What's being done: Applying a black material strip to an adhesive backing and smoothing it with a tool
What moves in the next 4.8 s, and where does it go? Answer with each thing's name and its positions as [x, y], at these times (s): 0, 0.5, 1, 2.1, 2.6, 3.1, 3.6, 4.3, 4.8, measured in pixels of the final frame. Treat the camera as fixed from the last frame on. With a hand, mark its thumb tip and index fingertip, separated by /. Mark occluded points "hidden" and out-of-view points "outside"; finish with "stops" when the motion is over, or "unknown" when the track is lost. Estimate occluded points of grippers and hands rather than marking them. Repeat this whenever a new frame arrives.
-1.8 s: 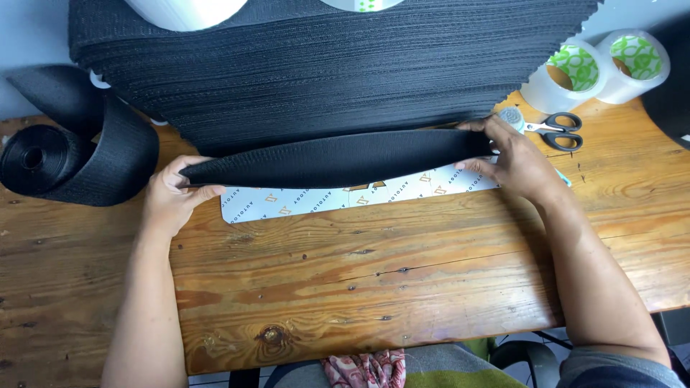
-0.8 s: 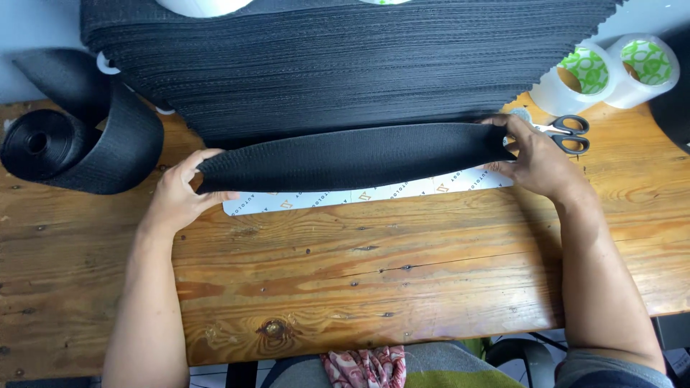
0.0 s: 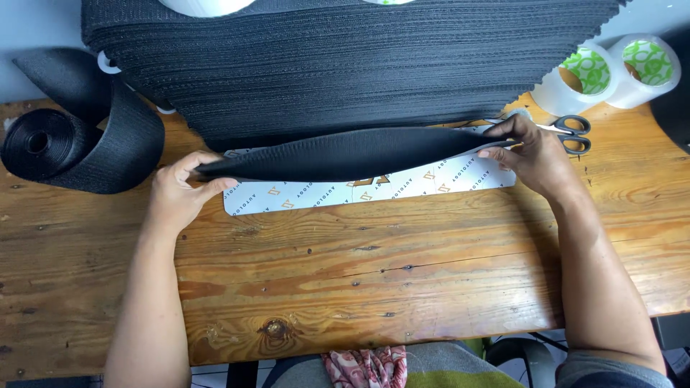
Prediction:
long black textured strip: [350, 155] [352, 152] [352, 153] [357, 155] [355, 160] [354, 157] [355, 148] [354, 156] [351, 169]
left hand: [234, 182]/[224, 167] [237, 184]/[223, 144] [236, 174]/[224, 162] [245, 202]/[220, 134] [243, 182]/[228, 169] [250, 181]/[236, 158] [249, 174]/[242, 153] [238, 190]/[224, 147] [239, 221]/[218, 137]
right hand: [482, 153]/[489, 137] [484, 156]/[489, 117] [475, 156]/[484, 125] [479, 170]/[491, 114] [481, 166]/[491, 131] [472, 168]/[479, 135] [468, 138]/[481, 134] [471, 171]/[475, 120] [469, 206]/[472, 116]

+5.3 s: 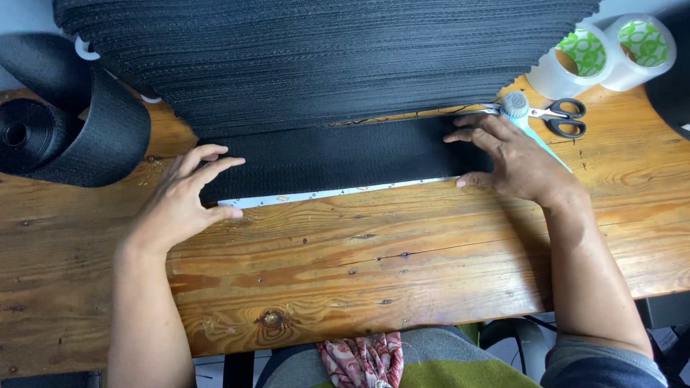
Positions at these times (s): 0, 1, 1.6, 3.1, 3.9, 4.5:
long black textured strip: [345, 157] [342, 141] [350, 151] [347, 148] [349, 161] [348, 164]
left hand: [239, 216]/[242, 162] [214, 144]/[211, 151] [213, 183]/[217, 173] [212, 167]/[211, 156] [228, 211]/[223, 171] [227, 211]/[213, 152]
right hand: [459, 184]/[448, 140] [455, 116]/[461, 124] [482, 159]/[471, 147] [478, 134]/[486, 125] [480, 176]/[477, 167] [482, 174]/[472, 140]

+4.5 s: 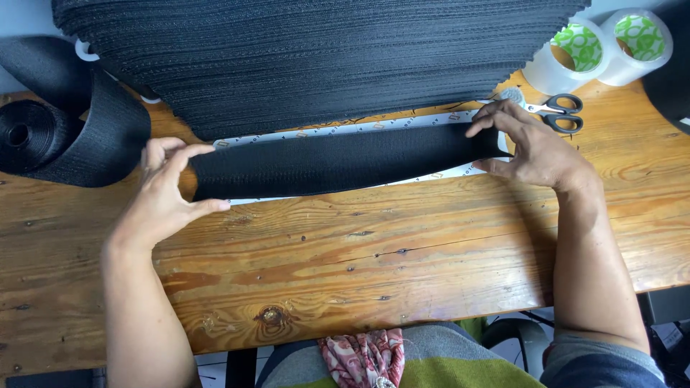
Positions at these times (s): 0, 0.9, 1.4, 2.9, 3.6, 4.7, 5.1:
left hand: [226, 208]/[212, 150] [221, 155]/[216, 152] [245, 173]/[234, 145] [298, 171]/[300, 156] [298, 174]/[295, 153] [288, 184]/[292, 151] [285, 187]/[282, 144]
right hand: [478, 169]/[468, 135] [458, 160]/[468, 124] [449, 145]/[454, 132] [413, 149]/[422, 151] [411, 155]/[422, 146] [431, 168]/[404, 144] [432, 174]/[435, 120]

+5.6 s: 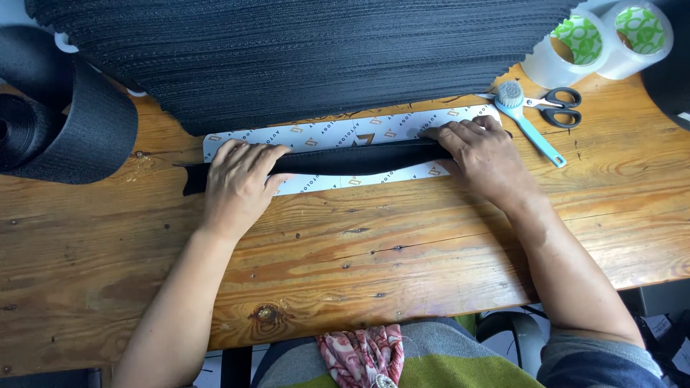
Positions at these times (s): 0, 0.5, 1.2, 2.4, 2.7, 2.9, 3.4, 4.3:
long black textured strip: [343, 161] [345, 154] [345, 140] [347, 133] [348, 137] [349, 133] stops
left hand: [288, 173]/[287, 147] [271, 164]/[254, 149] [238, 172]/[220, 130] [233, 169]/[233, 139] [228, 162]/[224, 156] [229, 155]/[219, 153] [226, 147]/[214, 153] [214, 149]/[204, 150]
right hand: [439, 163]/[440, 139] [436, 145]/[445, 140] [462, 148]/[471, 103] [484, 138]/[479, 128] [481, 142]/[480, 136] [478, 140]/[479, 136] [476, 134]/[480, 132] [482, 132]/[484, 132]

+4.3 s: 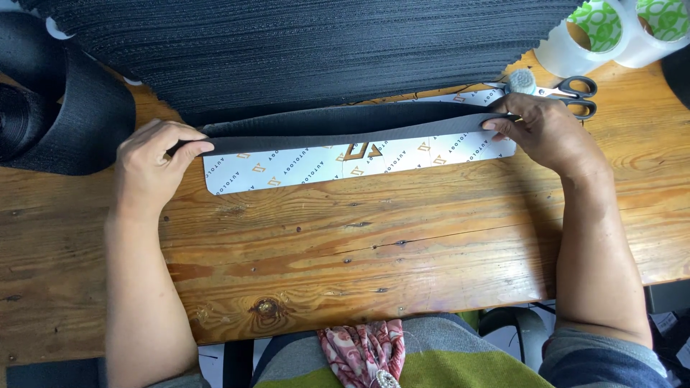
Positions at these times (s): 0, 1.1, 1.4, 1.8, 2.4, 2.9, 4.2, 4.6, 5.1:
long black textured strip: [345, 125] [344, 121] [343, 123] [341, 124] [339, 131] [334, 136] [338, 131] [341, 132] [344, 137]
left hand: [212, 141]/[201, 142] [212, 144]/[196, 142] [213, 145]/[204, 140] [206, 142]/[198, 137] [214, 172]/[196, 106] [217, 181]/[188, 111] [215, 150]/[205, 140] [222, 150]/[207, 149] [224, 152]/[219, 153]
right hand: [490, 124]/[492, 124] [482, 128]/[498, 121] [481, 127]/[493, 122] [482, 126]/[496, 124] [471, 162]/[465, 114] [463, 173]/[457, 102] [465, 122]/[463, 112] [472, 114]/[478, 110] [422, 155]/[433, 108]

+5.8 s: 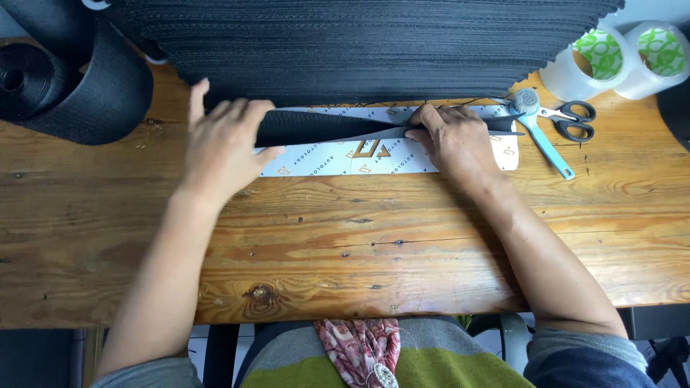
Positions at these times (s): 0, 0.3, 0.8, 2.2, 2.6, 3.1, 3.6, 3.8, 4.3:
left hand: [276, 150]/[272, 113] [319, 142]/[326, 126] [336, 141]/[331, 133] [328, 145]/[325, 127] [271, 147]/[264, 125] [260, 139]/[246, 124] [254, 161]/[244, 96] [255, 177]/[245, 98] [238, 182]/[227, 93]
right hand: [411, 135]/[419, 126] [403, 148]/[407, 121] [381, 141]/[385, 133] [435, 136]/[448, 132] [440, 131]/[451, 129] [465, 123]/[476, 118] [467, 142]/[473, 97] [466, 159]/[470, 94] [476, 146]/[478, 102]

